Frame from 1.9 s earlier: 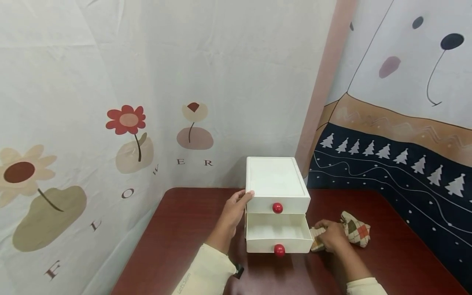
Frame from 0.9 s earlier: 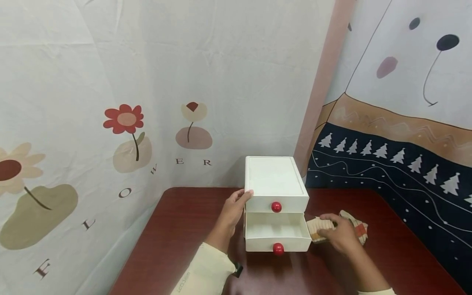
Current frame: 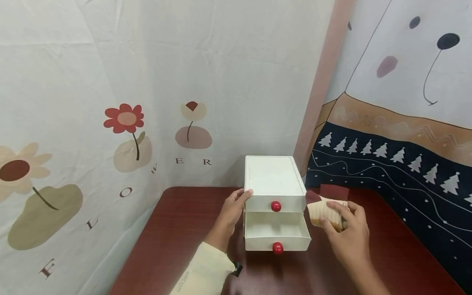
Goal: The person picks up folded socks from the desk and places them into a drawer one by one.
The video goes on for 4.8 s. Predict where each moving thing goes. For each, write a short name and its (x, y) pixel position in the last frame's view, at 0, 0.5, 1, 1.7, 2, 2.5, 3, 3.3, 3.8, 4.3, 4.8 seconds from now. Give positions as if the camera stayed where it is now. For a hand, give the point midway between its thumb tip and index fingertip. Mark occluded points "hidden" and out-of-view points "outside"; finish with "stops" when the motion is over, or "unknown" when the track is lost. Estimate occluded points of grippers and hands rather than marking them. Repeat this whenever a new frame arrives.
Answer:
cream and maroon folded socks: (327, 208) (298, 210) (277, 219) (275, 223) (274, 227) (272, 227) (272, 227) (273, 227) (276, 224) stops
white drawer with red knob: (277, 241) (277, 241) (277, 241) (277, 241) (277, 241) (277, 241) (277, 241) (277, 241) (277, 241) (277, 242) (274, 230)
right hand: (318, 213) (291, 220) (272, 229) (271, 228) (274, 227) (274, 227) (274, 227) (276, 224) (274, 243) (271, 256) (269, 244)

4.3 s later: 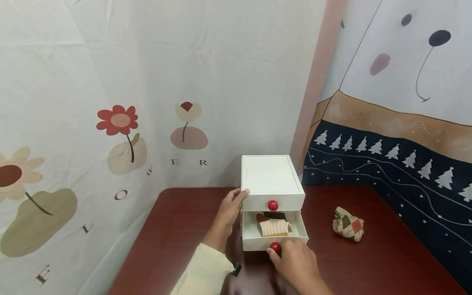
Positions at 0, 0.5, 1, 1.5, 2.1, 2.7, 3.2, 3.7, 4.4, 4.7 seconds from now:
white drawer with red knob: (274, 241) (271, 229) (270, 220) stops
white drawer with red knob: hidden hidden (263, 230) (263, 230) (263, 230) (263, 230) (267, 230) (267, 230) (269, 240) (269, 243)
right hand: (268, 255) (266, 244) (265, 233) (265, 228) (264, 227) (262, 235) (262, 238) (264, 238) (265, 250) (266, 254)

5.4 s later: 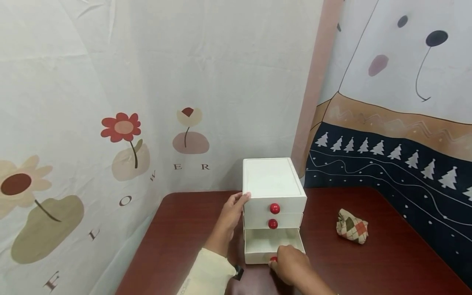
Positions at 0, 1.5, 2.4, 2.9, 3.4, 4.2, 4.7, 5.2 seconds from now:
argyle patterned folded socks: (352, 227) (352, 227) (352, 227) (350, 223) (349, 222) (346, 219) (346, 220) (343, 224)
right hand: (269, 267) (298, 270) (332, 242) (339, 234) (339, 229) (338, 228) (339, 224) (335, 227)

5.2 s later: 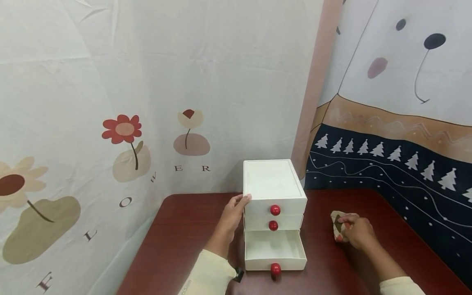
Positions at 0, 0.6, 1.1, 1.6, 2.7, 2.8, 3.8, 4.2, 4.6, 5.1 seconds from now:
argyle patterned folded socks: (343, 225) (327, 231) (316, 233) (300, 237) (278, 240) (278, 240) (277, 243) (273, 243) stops
right hand: (336, 228) (320, 238) (308, 240) (291, 246) (274, 245) (275, 246) (275, 247) (273, 248) (270, 247) (266, 252)

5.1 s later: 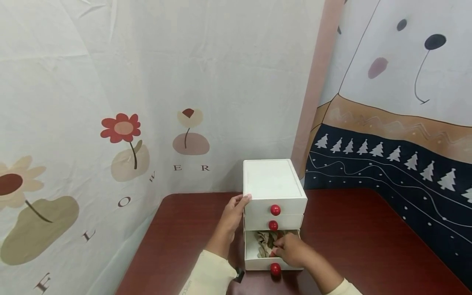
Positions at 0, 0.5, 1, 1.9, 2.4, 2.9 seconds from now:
white drawer with red knob: (274, 262) (274, 262) (269, 263) (271, 250) (271, 237) hidden
right hand: (266, 252) (265, 251) (266, 269) (268, 262) (267, 249) unknown

